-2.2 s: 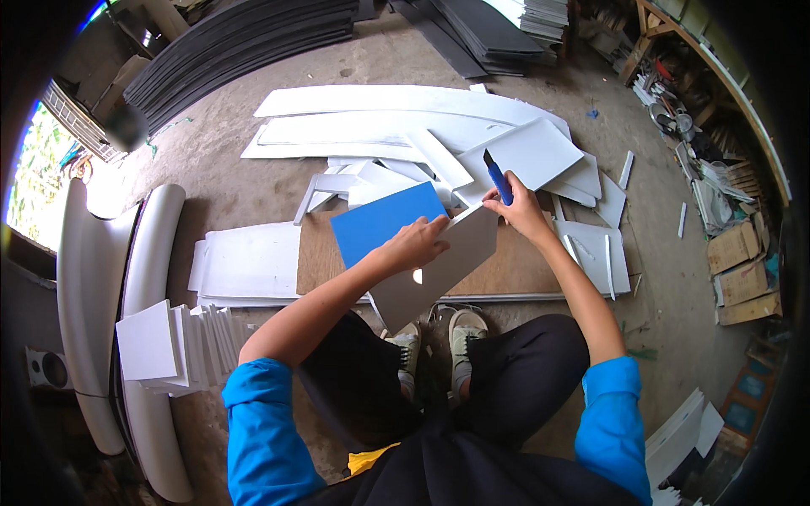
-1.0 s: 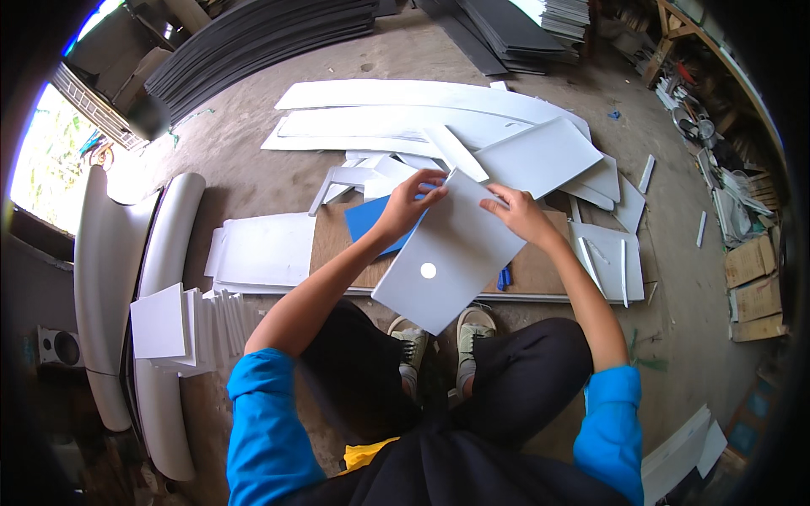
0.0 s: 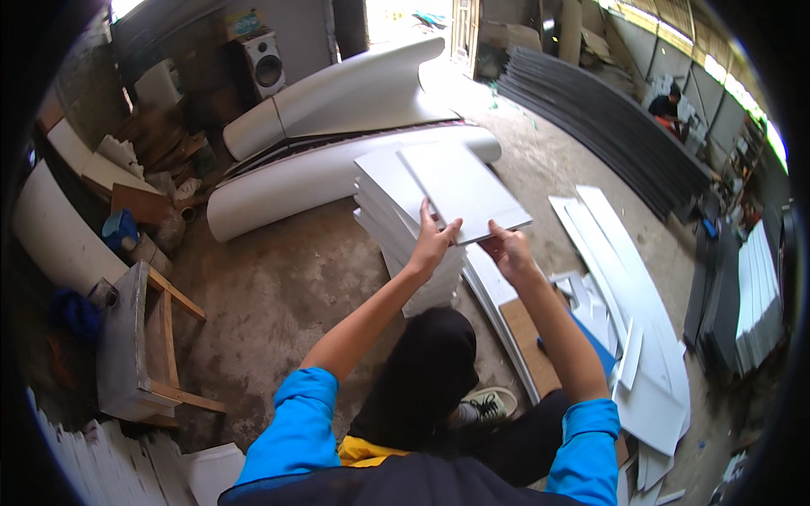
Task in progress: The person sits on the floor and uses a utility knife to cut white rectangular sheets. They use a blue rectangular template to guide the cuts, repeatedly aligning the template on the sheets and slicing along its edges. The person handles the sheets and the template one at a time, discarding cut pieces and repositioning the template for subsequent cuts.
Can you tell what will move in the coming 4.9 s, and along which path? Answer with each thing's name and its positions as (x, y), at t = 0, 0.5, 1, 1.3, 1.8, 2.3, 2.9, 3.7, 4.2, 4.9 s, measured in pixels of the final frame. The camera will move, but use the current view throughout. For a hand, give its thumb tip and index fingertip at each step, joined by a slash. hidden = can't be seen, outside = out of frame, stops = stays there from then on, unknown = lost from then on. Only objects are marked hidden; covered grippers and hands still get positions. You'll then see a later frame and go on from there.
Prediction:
blue utility knife: (608, 430) (608, 430) (608, 430) (622, 431) (643, 453) (658, 460) (622, 432) (587, 491) (610, 459) (628, 419)
small white rectangular panel: (463, 191) (423, 185) stops
large white rectangular sheet: (648, 411) (648, 411) (648, 411) (648, 411) (646, 410) (609, 430) (571, 439) (579, 440) (599, 418) (599, 418)
blue rectangular template: (591, 350) (591, 350) (591, 350) (591, 350) (591, 350) (591, 350) (577, 343) (596, 323) (594, 382) (579, 395)
left hand: (461, 217)/(428, 199) (444, 215)/(422, 191) (557, 386)/(564, 376) (577, 406)/(581, 399) (607, 408)/(597, 406) (566, 422)/(561, 425) (546, 343)/(542, 321) (546, 296)/(547, 302) (569, 343)/(564, 347) (560, 364)/(569, 348)
right hand: (494, 221)/(489, 218) (523, 232)/(527, 238) (606, 456)/(607, 457) (574, 442)/(588, 445) (591, 477)/(590, 478) (622, 482)/(620, 482) (591, 462)/(587, 468) (567, 487)/(566, 494) (598, 468)/(599, 484) (588, 433)/(609, 433)

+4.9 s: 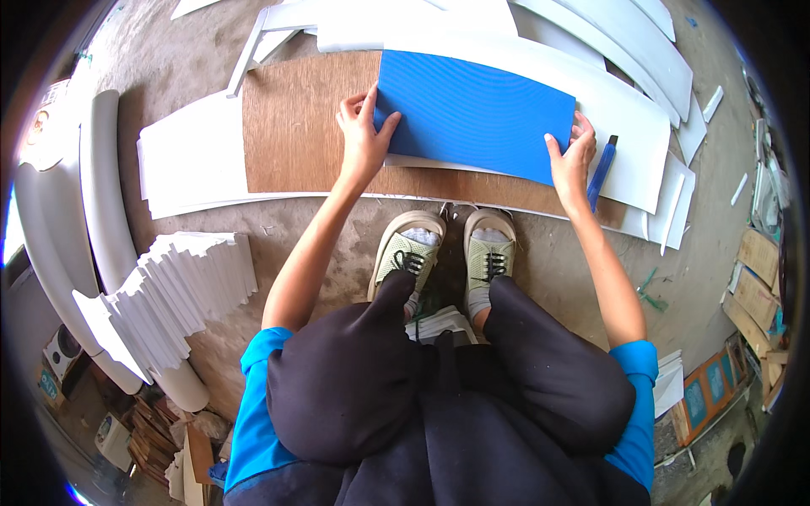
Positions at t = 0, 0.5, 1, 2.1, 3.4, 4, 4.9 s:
blue utility knife: (602, 172) (602, 172) (602, 172) (602, 172) (602, 172) (602, 172) (659, 187)
left hand: (396, 118)/(378, 87) (395, 124)/(386, 95) (396, 131)/(386, 99) (386, 131)/(380, 101) (534, 163)/(515, 100) (426, 122)/(370, 86) (552, 141)/(558, 106)
right hand: (549, 138)/(581, 116) (566, 134)/(594, 113) (565, 134)/(592, 113) (567, 134)/(589, 114) (558, 134)/(580, 107) (570, 140)/(591, 115) (589, 164)/(577, 161)

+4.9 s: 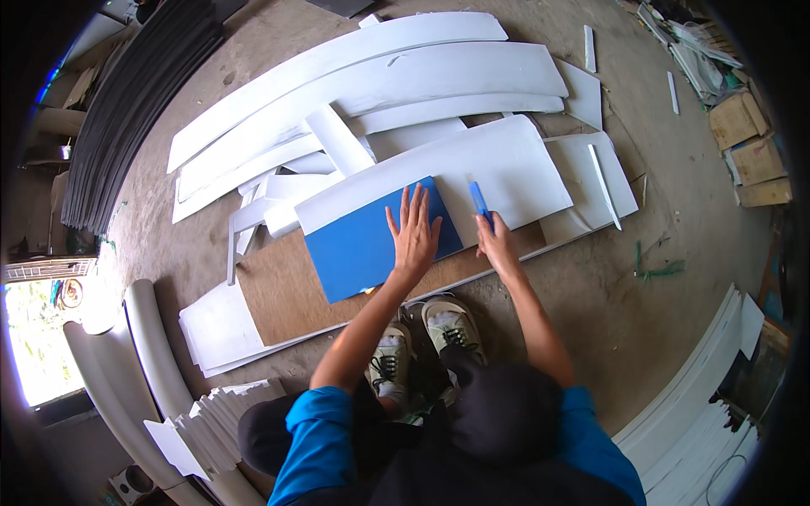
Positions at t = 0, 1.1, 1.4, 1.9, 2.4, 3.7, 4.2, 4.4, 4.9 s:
blue utility knife: (480, 202) (455, 187) (448, 184) (449, 189) (437, 189) (451, 193) (439, 189) (440, 187) (477, 269)
right hand: (478, 217)/(475, 220) (462, 199)/(468, 199) (462, 198)/(463, 203) (461, 207)/(462, 197) (449, 205)/(460, 199) (462, 207)/(472, 208) (448, 198)/(458, 197) (449, 198)/(456, 197) (484, 282)/(491, 280)

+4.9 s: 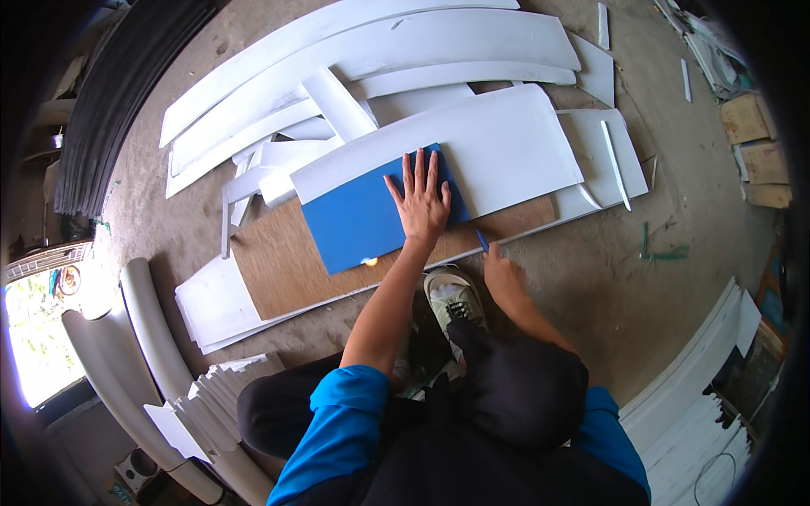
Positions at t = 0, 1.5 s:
blue utility knife: (485, 244) (484, 217)
right hand: (488, 255)/(496, 254) (487, 219)/(496, 222)

